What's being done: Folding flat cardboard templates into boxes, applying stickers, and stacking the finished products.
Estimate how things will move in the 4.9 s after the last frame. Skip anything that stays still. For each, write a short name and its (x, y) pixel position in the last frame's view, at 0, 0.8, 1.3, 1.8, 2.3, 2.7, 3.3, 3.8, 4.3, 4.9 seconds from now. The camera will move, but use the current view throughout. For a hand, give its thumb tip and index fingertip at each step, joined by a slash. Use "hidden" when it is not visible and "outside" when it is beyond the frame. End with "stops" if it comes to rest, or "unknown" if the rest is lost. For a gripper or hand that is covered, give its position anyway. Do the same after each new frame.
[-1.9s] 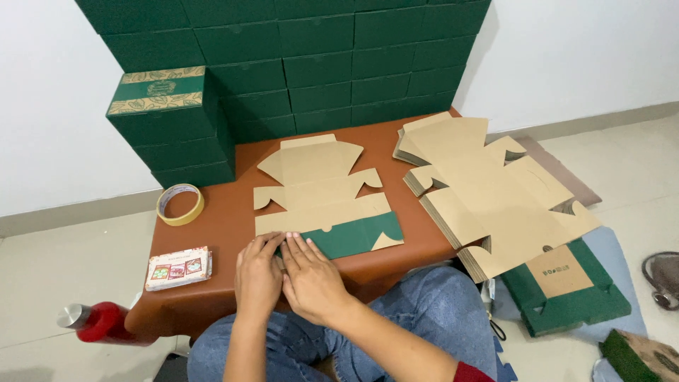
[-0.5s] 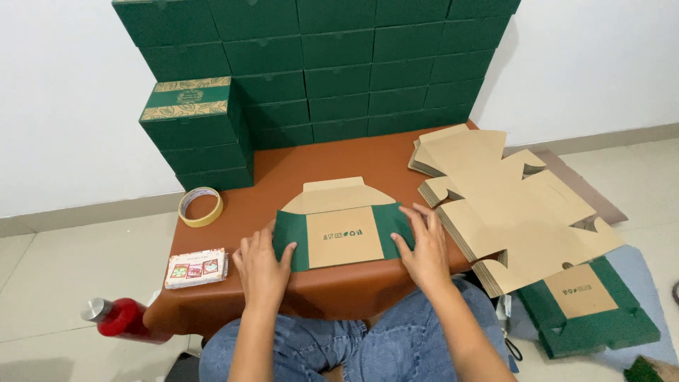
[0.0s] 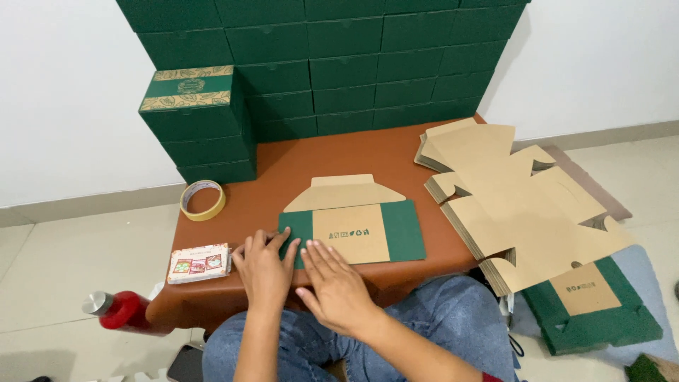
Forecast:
green and brown cardboard box template: (348, 223) (343, 224) (343, 224) (343, 224) (344, 215) (360, 214) (343, 235) (339, 236) (336, 238) (335, 187)
left hand: (296, 243)/(285, 231) (319, 220)/(309, 207) (335, 229)/(318, 208) (336, 229)/(319, 208) (375, 255)/(373, 239) (302, 240)/(312, 222) (319, 252)/(302, 225) (321, 252)/(302, 228) (320, 254)/(301, 230) (335, 244)/(323, 211)
right hand: (300, 289)/(306, 250) (350, 274)/(357, 248) (376, 258)/(388, 227) (368, 208)/(378, 189) (380, 253)/(398, 235) (427, 214)/(432, 208) (357, 262)/(351, 221) (326, 200)/(335, 178) (367, 259)/(368, 220) (371, 152)/(384, 119)

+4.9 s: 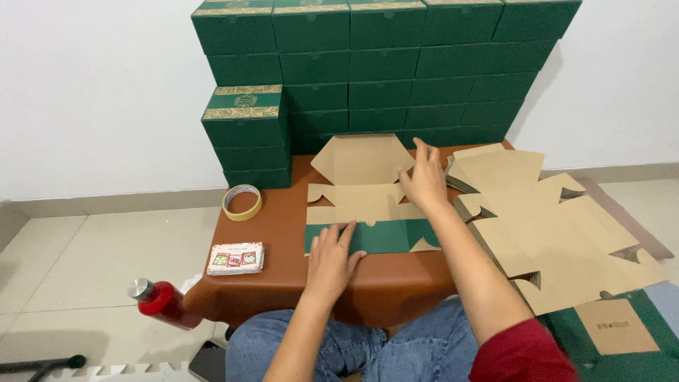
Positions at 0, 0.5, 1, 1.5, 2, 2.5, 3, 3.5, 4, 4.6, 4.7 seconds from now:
green and brown cardboard box template: (366, 202) (369, 215) (374, 223) (372, 225) (373, 223) stops
left hand: (363, 256)/(353, 224) (346, 271)/(352, 262) (366, 297)/(363, 277) (372, 297)/(364, 280) (341, 291)/(327, 267) (358, 282)/(348, 271) (359, 280)/(346, 269) (381, 290)/(387, 271) (369, 285)/(381, 272) (363, 289)/(345, 255) (362, 286)/(351, 256)
right hand: (402, 171)/(416, 141) (439, 258)/(434, 256) (436, 292)/(451, 262) (417, 285)/(408, 260) (415, 281)/(411, 257) (412, 280)/(433, 260) (416, 281)/(408, 249) (409, 239)/(393, 220) (381, 277)/(387, 244) (375, 284)/(387, 247) (375, 284)/(387, 247)

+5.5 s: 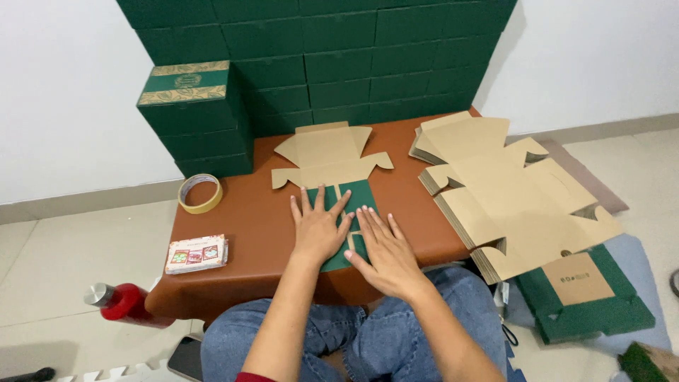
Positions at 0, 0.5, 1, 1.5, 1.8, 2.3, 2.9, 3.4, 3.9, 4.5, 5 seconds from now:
green and brown cardboard box template: (334, 193) (340, 193) (335, 193) (331, 193) (335, 193) (336, 193) (335, 193) (340, 215) stops
left hand: (352, 216)/(349, 195) (354, 220)/(350, 204) (353, 218)/(349, 201) (334, 208)/(326, 180) (324, 206)/(294, 193) (322, 205)/(297, 163) (334, 186)/(323, 168) (332, 199)/(328, 190) (320, 196)/(291, 185) (321, 203)/(307, 183) (324, 170)/(313, 163)
right hand: (346, 253)/(359, 215) (349, 190)/(364, 171) (342, 194)/(338, 165) (353, 168)/(343, 173) (368, 210)/(359, 200) (349, 229)/(351, 202) (352, 235)/(350, 211) (351, 257)/(380, 191) (352, 198)/(354, 175) (337, 192)/(352, 168) (333, 155)/(343, 157)

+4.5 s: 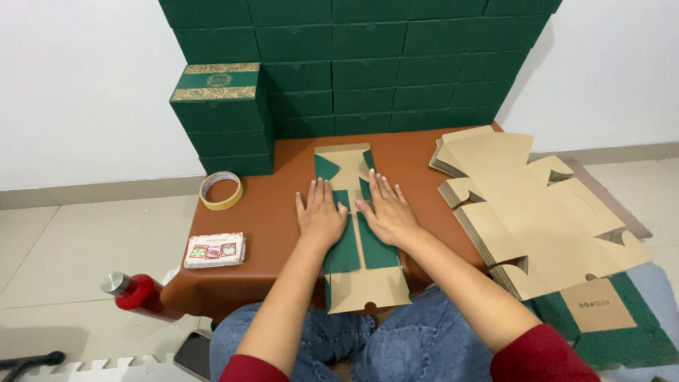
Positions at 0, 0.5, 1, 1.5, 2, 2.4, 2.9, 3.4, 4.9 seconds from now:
green and brown cardboard box template: (353, 221) (355, 219) (358, 224) (373, 219) (377, 217) (374, 215) (363, 215) (363, 217) (369, 210)
left hand: (339, 205)/(326, 185) (344, 173)/(333, 166) (337, 176)/(333, 166) (321, 190)/(306, 177) (349, 227)/(348, 189) (380, 242)/(378, 240) (373, 248)/(380, 241) (402, 268)/(410, 268) (348, 265)/(345, 267)
right hand: (356, 196)/(372, 173) (355, 159)/(363, 162) (388, 137)/(378, 146) (430, 320)/(434, 278) (448, 285)/(450, 279) (433, 268)/(433, 260) (415, 261)/(413, 257) (459, 237)/(443, 216) (386, 243)/(388, 246)

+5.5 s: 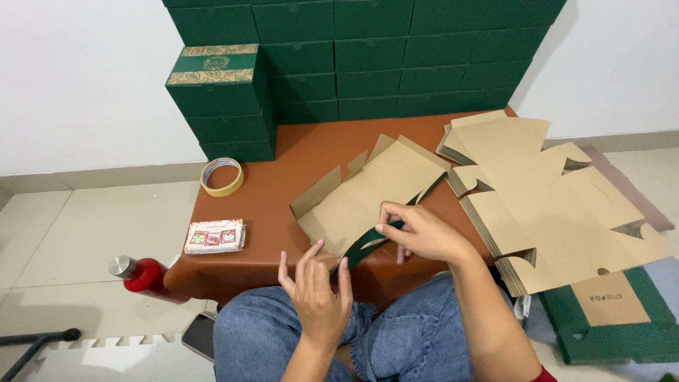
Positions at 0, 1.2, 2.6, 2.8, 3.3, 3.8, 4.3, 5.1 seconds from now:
green and brown cardboard box template: (367, 199) (369, 188) (357, 189) (383, 193) (382, 200) (388, 191) (381, 197) (382, 193)
left hand: (343, 261)/(339, 264) (363, 244)/(362, 238) (325, 238)/(328, 218) (352, 253)/(353, 230) (375, 254)/(354, 229) (359, 236)/(379, 211) (327, 223)/(334, 222) (362, 227)/(365, 223)
right hand: (381, 230)/(389, 233) (412, 222)/(402, 220) (408, 219)/(398, 195) (408, 234)/(395, 213) (425, 235)/(424, 227) (402, 260)/(394, 247) (414, 252)/(412, 245) (403, 255)/(401, 249)

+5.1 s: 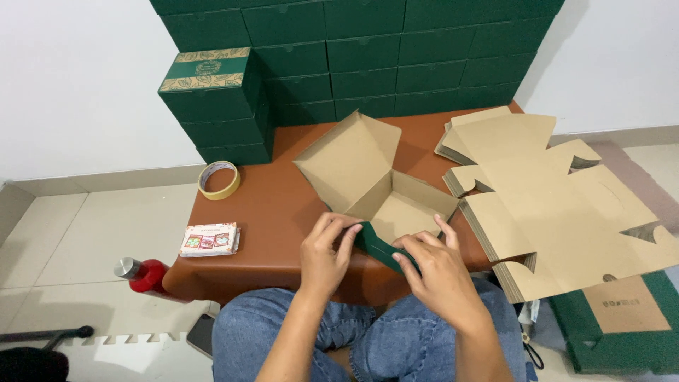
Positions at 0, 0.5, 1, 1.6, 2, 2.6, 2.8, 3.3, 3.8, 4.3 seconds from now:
green and brown cardboard box template: (377, 193) (376, 194) (381, 188) (361, 179) (361, 179) (359, 172) stops
white printed sticker: (208, 239) (208, 239) (208, 239) (208, 239) (208, 239) (208, 239) (208, 239) (207, 234) (205, 234) (214, 253)
left hand: (356, 229)/(358, 225) (362, 238)/(369, 228) (369, 249)/(362, 220) (324, 238)/(321, 232) (339, 239)/(327, 207) (274, 258)/(258, 232) (210, 260)/(196, 238) (210, 255)/(205, 239) (211, 257)/(199, 239) (233, 298)/(217, 259)
right hand: (398, 257)/(396, 251) (395, 259)/(386, 242) (396, 254)/(385, 224) (397, 240)/(403, 234) (387, 238)/(398, 202) (317, 258)/(305, 248) (237, 255)/(223, 240) (234, 247)/(227, 239) (229, 234)/(229, 235) (229, 303)/(214, 286)

